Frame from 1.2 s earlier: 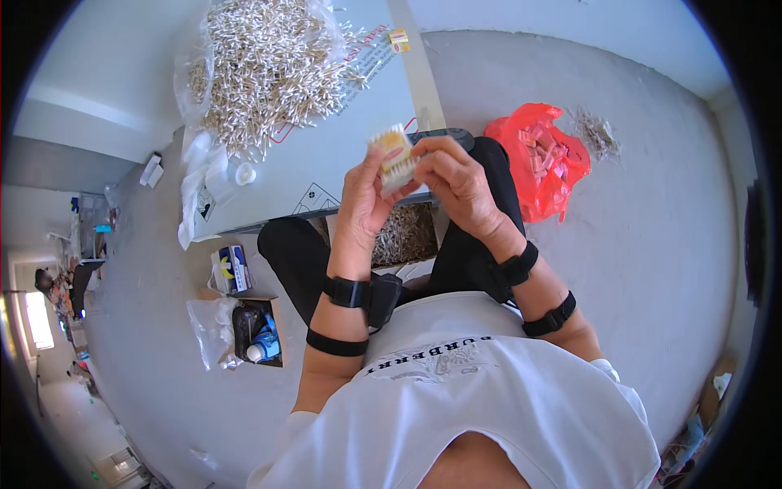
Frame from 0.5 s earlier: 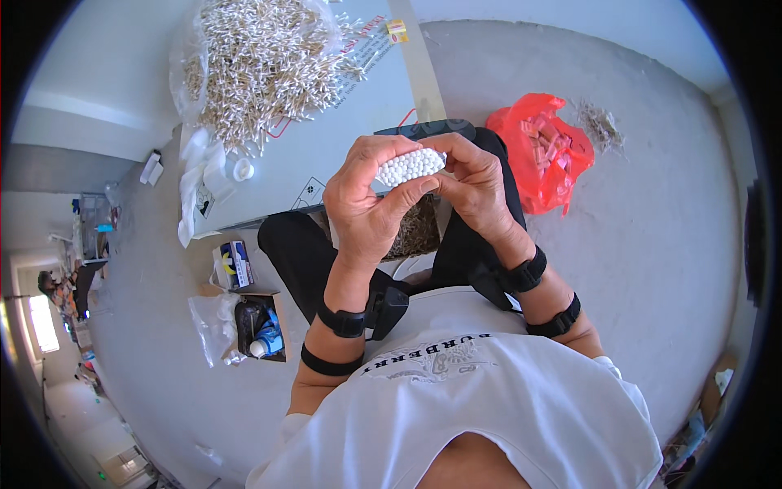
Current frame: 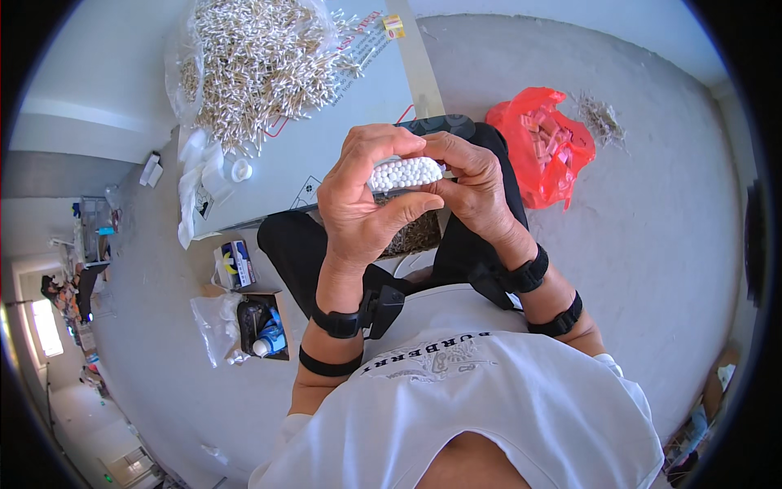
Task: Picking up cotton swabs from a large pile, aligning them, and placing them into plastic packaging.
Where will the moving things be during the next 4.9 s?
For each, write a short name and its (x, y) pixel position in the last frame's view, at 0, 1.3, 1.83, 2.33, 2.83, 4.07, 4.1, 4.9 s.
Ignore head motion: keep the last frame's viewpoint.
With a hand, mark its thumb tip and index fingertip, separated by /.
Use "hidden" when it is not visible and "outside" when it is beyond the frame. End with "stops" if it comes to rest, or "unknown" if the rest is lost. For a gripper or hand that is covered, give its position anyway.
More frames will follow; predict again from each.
plastic packet of cotton swabs: (404, 175) (410, 166) (405, 168) (411, 162) (408, 160) (409, 164) (408, 165) (419, 162)
left hand: (445, 194)/(417, 149) (417, 189)/(394, 146) (425, 185)/(408, 146) (392, 174)/(395, 148) (387, 170)/(393, 149) (427, 183)/(408, 149) (427, 185)/(409, 150) (404, 169)/(412, 140)
right hand: (416, 186)/(408, 153) (411, 181)/(409, 154) (412, 181)/(406, 155) (427, 171)/(417, 141) (428, 165)/(419, 139) (413, 179)/(408, 154) (413, 180)/(407, 155) (417, 177)/(412, 147)

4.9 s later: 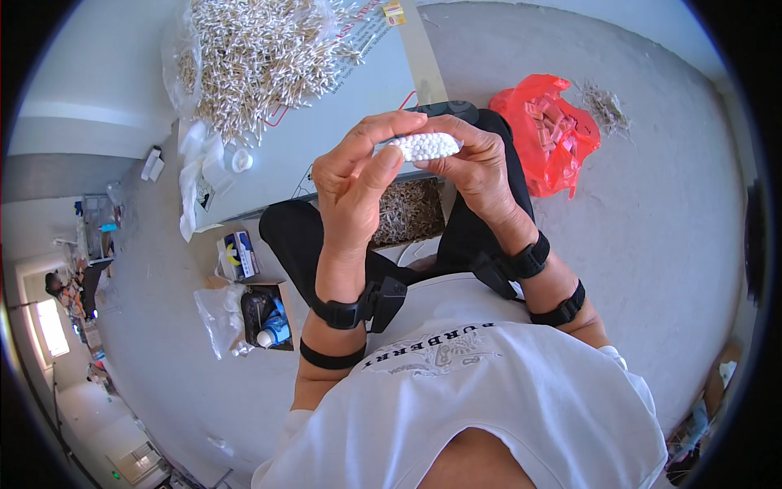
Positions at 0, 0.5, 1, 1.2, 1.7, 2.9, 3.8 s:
plastic packet of cotton swabs: (422, 148) (426, 153) (432, 158) (431, 161) (421, 158) (418, 157) (419, 137)
left hand: (406, 155)/(414, 124) (444, 169)/(430, 128) (443, 167)/(438, 133) (449, 173)/(438, 133) (455, 170)/(433, 135) (441, 168)/(423, 141) (413, 136)/(418, 127)
right hand: (420, 163)/(414, 132) (420, 162)/(414, 136) (425, 173)/(411, 140) (422, 168)/(415, 141) (414, 169)/(407, 147) (431, 166)/(429, 136) (419, 141)/(418, 137)

